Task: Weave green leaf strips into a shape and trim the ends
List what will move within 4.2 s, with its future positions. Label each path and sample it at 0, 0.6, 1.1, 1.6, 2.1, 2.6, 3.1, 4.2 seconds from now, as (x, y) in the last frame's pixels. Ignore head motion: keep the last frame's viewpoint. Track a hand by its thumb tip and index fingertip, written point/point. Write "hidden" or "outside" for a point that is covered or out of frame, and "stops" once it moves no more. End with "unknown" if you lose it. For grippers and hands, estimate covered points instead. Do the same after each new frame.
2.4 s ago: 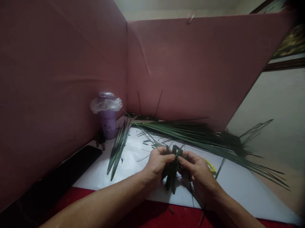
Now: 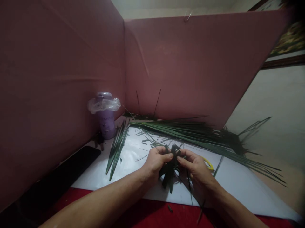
left hand: (176, 156)/(174, 154) (177, 157)/(173, 154) (179, 158)/(177, 156) (178, 157)/(176, 156) (180, 159)/(178, 158) (180, 160)/(177, 159) (179, 161)/(178, 160) (180, 162)/(178, 161)
right hand: (176, 156)/(176, 155) (176, 155)/(177, 156) (176, 155)/(179, 156) (178, 154)/(180, 156) (176, 154)/(178, 150) (176, 156)/(177, 155) (175, 155)/(175, 154) (176, 154)/(181, 160)

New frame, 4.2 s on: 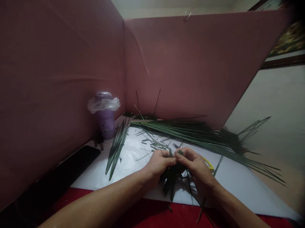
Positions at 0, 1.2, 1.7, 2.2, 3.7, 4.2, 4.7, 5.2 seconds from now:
woven green leaf piece: (173, 168) (173, 168) (174, 165) (173, 164) (172, 162) stops
left hand: (180, 162)/(178, 161) (179, 159)/(178, 159) (179, 157)/(178, 157) (177, 155)/(176, 154) (174, 153)/(171, 152) stops
right hand: (176, 154)/(181, 160) (177, 155)/(180, 160) (183, 148)/(178, 152) (178, 151)/(178, 157) (177, 155)/(177, 156) (177, 154)/(176, 154) (177, 153)/(178, 157) (177, 153)/(176, 155)

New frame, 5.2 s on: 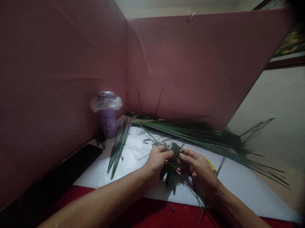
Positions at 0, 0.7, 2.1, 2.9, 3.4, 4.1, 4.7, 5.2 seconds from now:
woven green leaf piece: (173, 162) (173, 163) (173, 162) (172, 160) (175, 162) (175, 161) (175, 159) (170, 151)
right hand: (179, 153)/(178, 155) (179, 153)/(179, 157) (178, 154)/(180, 157) (179, 152)/(179, 156) (180, 152)/(185, 158) (181, 152)/(185, 157) (185, 148)/(181, 151) (196, 144)/(190, 143)

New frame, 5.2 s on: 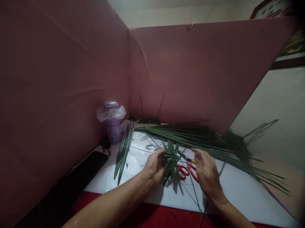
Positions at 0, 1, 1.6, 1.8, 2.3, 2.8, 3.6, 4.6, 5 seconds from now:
woven green leaf piece: (172, 159) (188, 152) (187, 162) (185, 164) (183, 165) (183, 167) (182, 175) stops
left hand: (167, 151)/(168, 154) (167, 144)/(169, 152) (169, 147)/(169, 152) (175, 155)/(173, 159) (179, 158)/(176, 163) (178, 160)/(175, 167) (181, 163)/(179, 166) stops
right hand: (196, 153)/(190, 151) (192, 149)/(190, 147) (189, 156)/(187, 160) (187, 158)/(186, 162) (185, 159)/(184, 163) (186, 155)/(186, 159) (182, 158)/(185, 167) (182, 157)/(184, 166) (183, 156)/(184, 165)

